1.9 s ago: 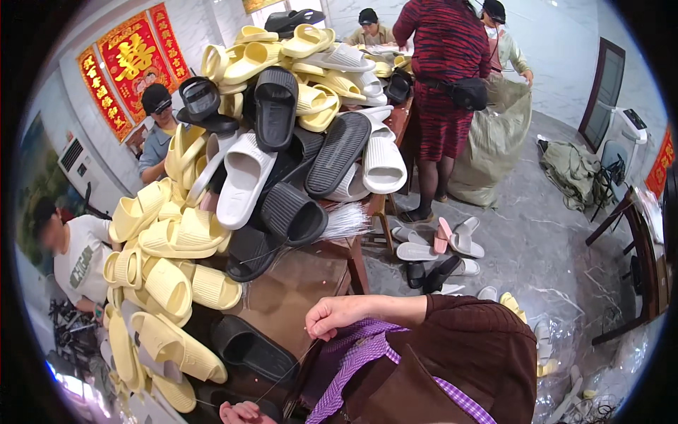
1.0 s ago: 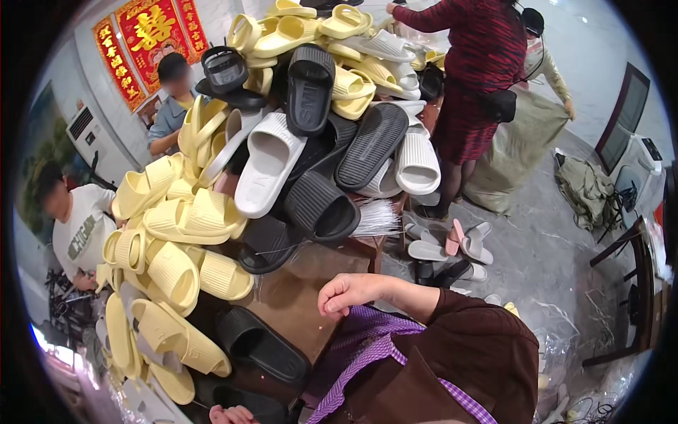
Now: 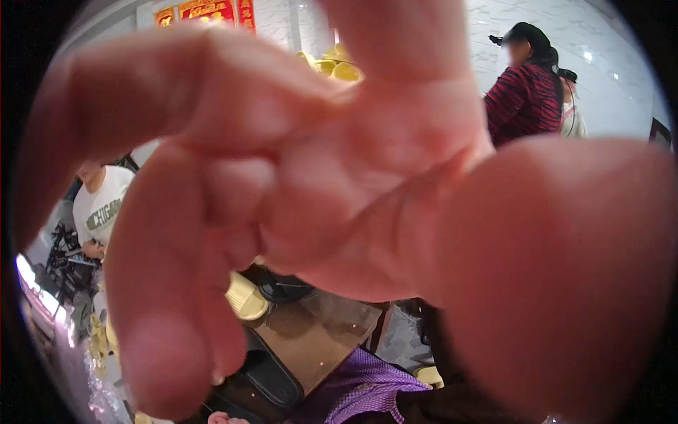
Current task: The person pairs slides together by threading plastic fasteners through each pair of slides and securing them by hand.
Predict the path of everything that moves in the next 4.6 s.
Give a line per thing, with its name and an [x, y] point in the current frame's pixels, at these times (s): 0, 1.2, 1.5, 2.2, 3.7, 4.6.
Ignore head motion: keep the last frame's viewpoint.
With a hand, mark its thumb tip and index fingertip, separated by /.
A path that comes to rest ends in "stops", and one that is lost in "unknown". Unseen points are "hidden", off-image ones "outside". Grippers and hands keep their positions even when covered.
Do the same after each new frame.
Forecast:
thin clear plastic fastener: hidden hidden [237, 394] [245, 363] hidden hidden
left hand: [217, 417]/[225, 413] [244, 405]/[249, 405] [253, 408]/[258, 404] [264, 389]/[272, 389] outside/[83, 216] unknown
right hand: [408, 156]/[288, 71] [282, 238]/[233, 197] [244, 339]/[228, 333] [274, 384]/[268, 385] [300, 332]/[298, 330] [304, 328]/[302, 325]

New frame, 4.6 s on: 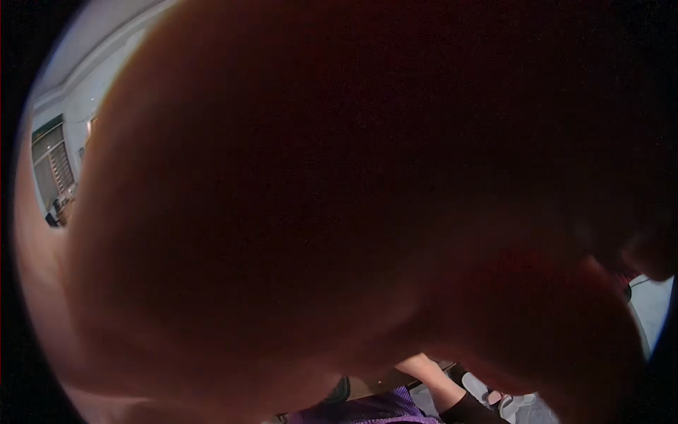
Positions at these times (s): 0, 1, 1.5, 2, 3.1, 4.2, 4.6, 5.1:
thin clear plastic fastener: hidden hidden hidden hidden [386, 329] [378, 337] [346, 363] [331, 369]
left hand: [290, 405]/[219, 60] [280, 300]/[244, 50] [249, 274]/[219, 82] [229, 285]/[201, 126] [343, 360]/[350, 349] [328, 381]/[325, 383] [311, 379]/[307, 381] [314, 387]/[310, 390]
right hand: [380, 346]/[380, 344] [384, 355]/[382, 353] [384, 356]/[383, 353] [384, 357]/[384, 355] [379, 358]/[379, 355] [373, 363]/[373, 358] [356, 373]/[354, 367] [350, 376]/[345, 362]

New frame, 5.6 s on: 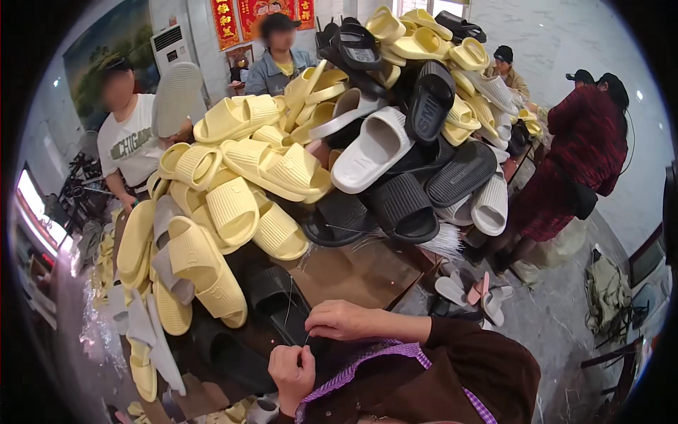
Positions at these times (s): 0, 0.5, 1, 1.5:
thin clear plastic fastener: [289, 313] [279, 313] [269, 342] [281, 310]
left hand: [305, 349]/[302, 355] [306, 354]/[301, 356] [308, 371]/[302, 374] [302, 358]/[298, 361]
right hand: [315, 334]/[312, 329] [314, 338]/[313, 334] [315, 352]/[313, 348] [310, 336]/[310, 331]

